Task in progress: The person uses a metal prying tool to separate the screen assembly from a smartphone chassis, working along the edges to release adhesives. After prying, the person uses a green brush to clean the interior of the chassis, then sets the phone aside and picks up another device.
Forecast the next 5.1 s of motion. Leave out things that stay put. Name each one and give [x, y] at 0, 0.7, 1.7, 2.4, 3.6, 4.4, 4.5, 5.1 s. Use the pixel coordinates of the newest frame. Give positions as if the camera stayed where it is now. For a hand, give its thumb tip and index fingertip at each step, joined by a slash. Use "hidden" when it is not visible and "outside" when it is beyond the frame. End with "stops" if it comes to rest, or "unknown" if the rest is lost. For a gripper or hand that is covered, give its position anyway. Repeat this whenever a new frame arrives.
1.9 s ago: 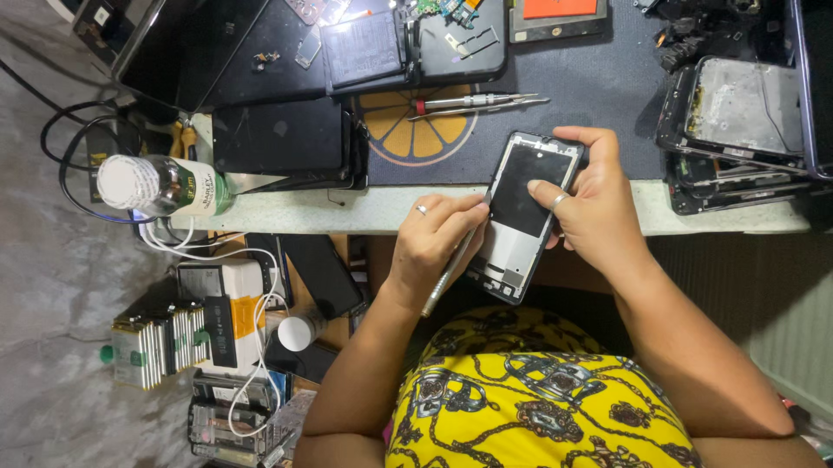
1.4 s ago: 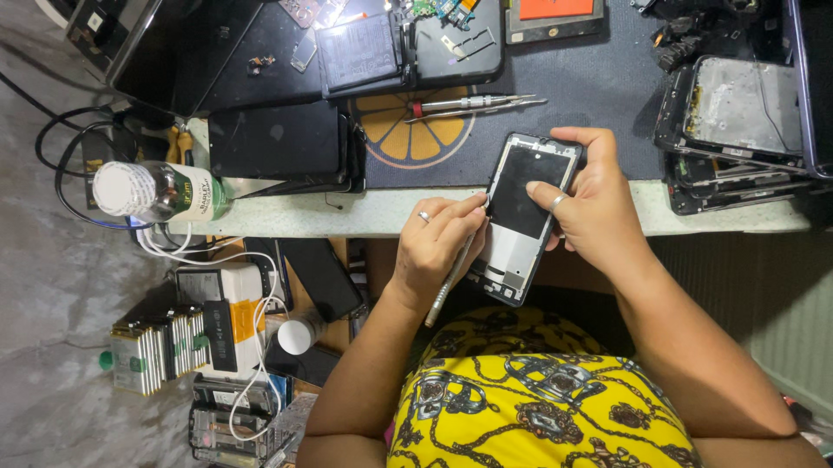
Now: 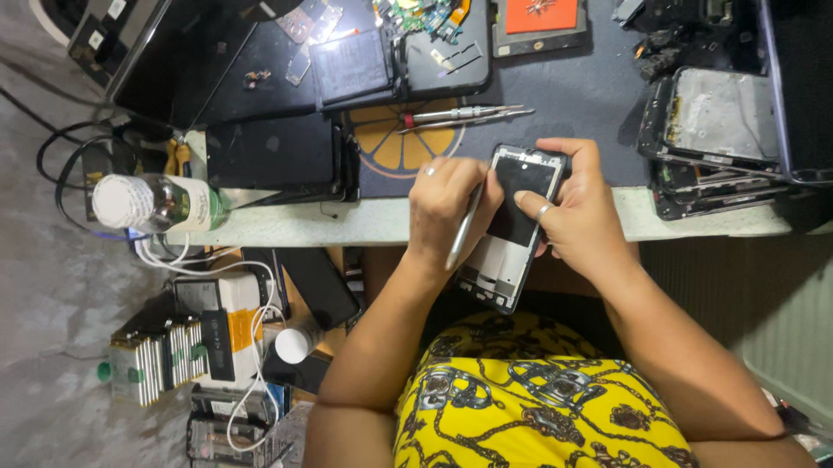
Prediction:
silver metal prying tool: [465, 224] [436, 267] [464, 258] [454, 306] [463, 274] [466, 249] [462, 255] [454, 223]
left hand: [492, 175]/[483, 182] [471, 218]/[465, 211] [486, 210]/[482, 198] [475, 252]/[475, 238] [482, 219]/[482, 202] [488, 192]/[486, 177] [485, 197]/[483, 183] [490, 174]/[486, 170]

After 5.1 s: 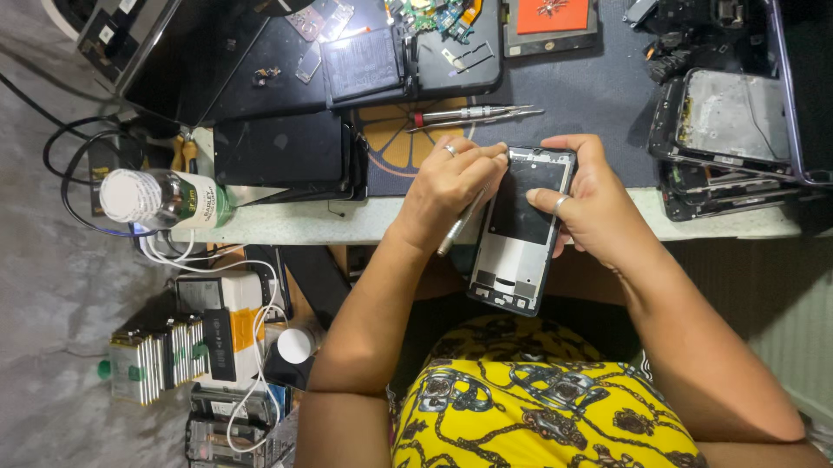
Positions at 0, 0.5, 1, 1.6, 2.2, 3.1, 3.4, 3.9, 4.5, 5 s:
silver metal prying tool: [466, 214] [467, 217] [469, 213] [466, 206] [466, 209] [461, 205] [463, 207] [465, 206] [462, 206] [459, 199]

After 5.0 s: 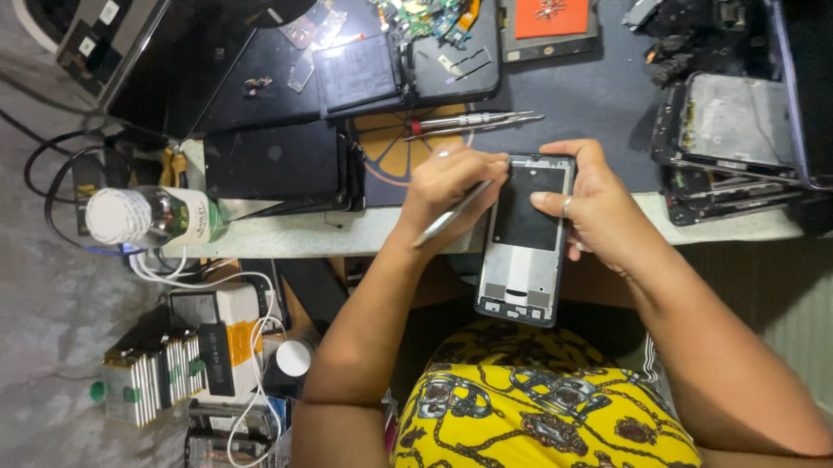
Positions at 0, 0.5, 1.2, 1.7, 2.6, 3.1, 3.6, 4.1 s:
open smartphone chassis: [526, 239] [535, 218] [543, 205] [545, 209] stops
left hand: [499, 176]/[493, 173] [483, 183]/[483, 170] [483, 173]/[476, 174] [482, 171]/[479, 163] [480, 171]/[473, 168] [482, 171]/[473, 170] stops
right hand: [535, 197]/[547, 153] [524, 184]/[530, 124] [501, 143]/[498, 125] stops

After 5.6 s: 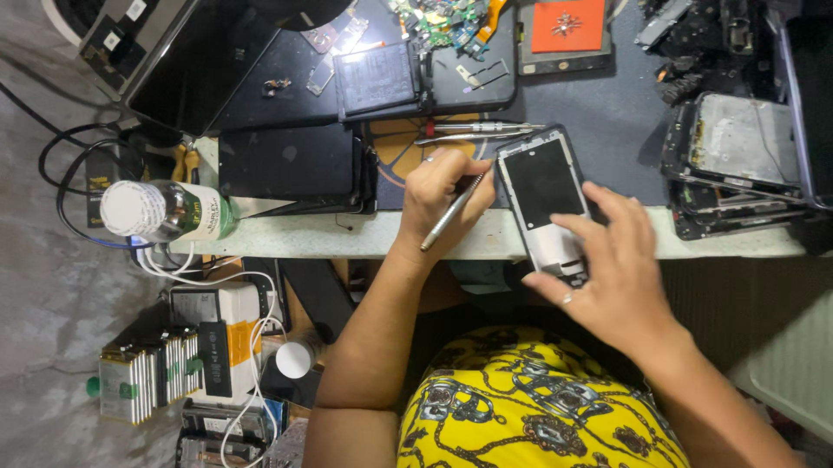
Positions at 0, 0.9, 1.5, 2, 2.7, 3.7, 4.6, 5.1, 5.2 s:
open smartphone chassis: [551, 208] [552, 208] [553, 208] [553, 211] [546, 228] [546, 226] [543, 227] [544, 205] [547, 197]
silver metal prying tool: [453, 211] [459, 213] [457, 210] [452, 208] [463, 213] [467, 212] [441, 222] [433, 238] [437, 234]
left hand: [492, 174]/[478, 171] [490, 174]/[482, 171] [495, 172]/[487, 168] [493, 175]/[488, 164] [503, 183]/[498, 173] [504, 183]/[501, 176] [479, 182]/[477, 174] [465, 196]/[460, 189] [469, 197]/[462, 193]
right hand: [533, 277]/[564, 219] [535, 279]/[538, 215] [538, 281]/[539, 217] [539, 284]/[540, 219] [538, 300]/[535, 235] [548, 298]/[534, 232] [561, 295]/[525, 235] [583, 262]/[540, 216] [585, 238]/[549, 197]

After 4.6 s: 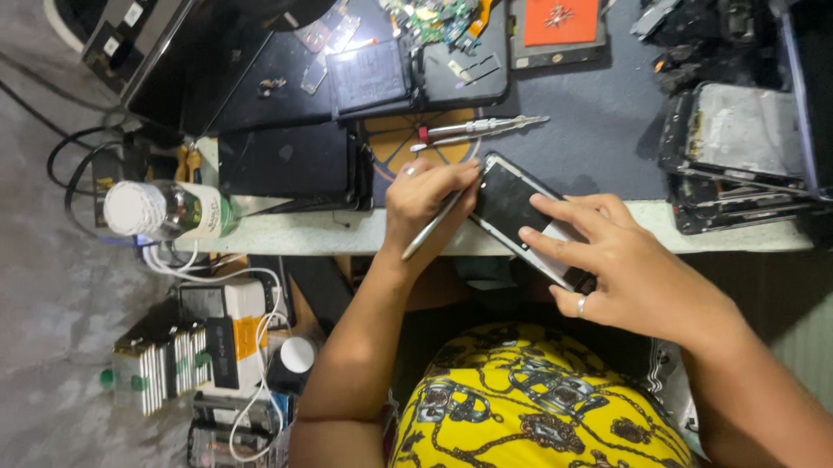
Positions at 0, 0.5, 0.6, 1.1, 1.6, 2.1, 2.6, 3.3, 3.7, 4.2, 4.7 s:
open smartphone chassis: [540, 225] [541, 203] [545, 195] [545, 196] [564, 191] [562, 192] [557, 191] [561, 189] [560, 192] stops
silver metal prying tool: [436, 221] [429, 238] [432, 233] [407, 236] [457, 266] [467, 242] [429, 271] [440, 267] [451, 269] [450, 267] [459, 265]
left hand: [475, 179]/[472, 172] [461, 194]/[455, 188] [465, 195]/[457, 191] [454, 200]/[451, 190] [482, 218]/[477, 215] [503, 213]/[500, 202] [474, 224]/[470, 220] [476, 222]/[473, 220] [488, 224]/[486, 217] [485, 221]/[482, 216] [495, 217]/[493, 213]
right hand: [559, 295]/[522, 234] [581, 260]/[537, 215] [584, 236]/[546, 194] [567, 208]/[527, 183] [569, 206]/[544, 175] [562, 203]/[523, 176] [562, 206]/[520, 180] [561, 212]/[519, 184] [561, 210]/[519, 183] [565, 218]/[522, 186] [565, 220]/[523, 188]

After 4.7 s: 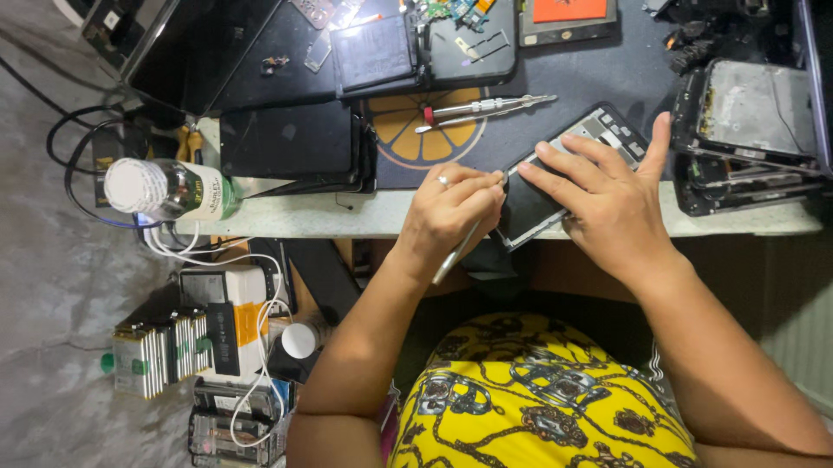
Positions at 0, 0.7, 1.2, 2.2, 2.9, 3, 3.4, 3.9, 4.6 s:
open smartphone chassis: [568, 178] [568, 176] [562, 178] [558, 179] [557, 182] [556, 182] [557, 181] [557, 181] [552, 190]
silver metal prying tool: [459, 247] [457, 249] [472, 236] [479, 219] [510, 195] [519, 186] [518, 193] [517, 189] [528, 157]
left hand: [496, 199]/[495, 194] [496, 197]/[497, 191] [509, 187]/[506, 183] [518, 174]/[515, 172] [548, 162]/[555, 147] [559, 156]/[567, 134] [557, 159]/[559, 145] [559, 156]/[564, 143] [575, 128]/[558, 133]
right hand: [567, 204]/[525, 170] [570, 209]/[537, 173] [563, 205]/[530, 171] [564, 211]/[537, 176] [567, 221]/[551, 182] [565, 219]/[548, 186] [563, 215]/[551, 186] [563, 210]/[550, 183] [558, 207]/[544, 192]

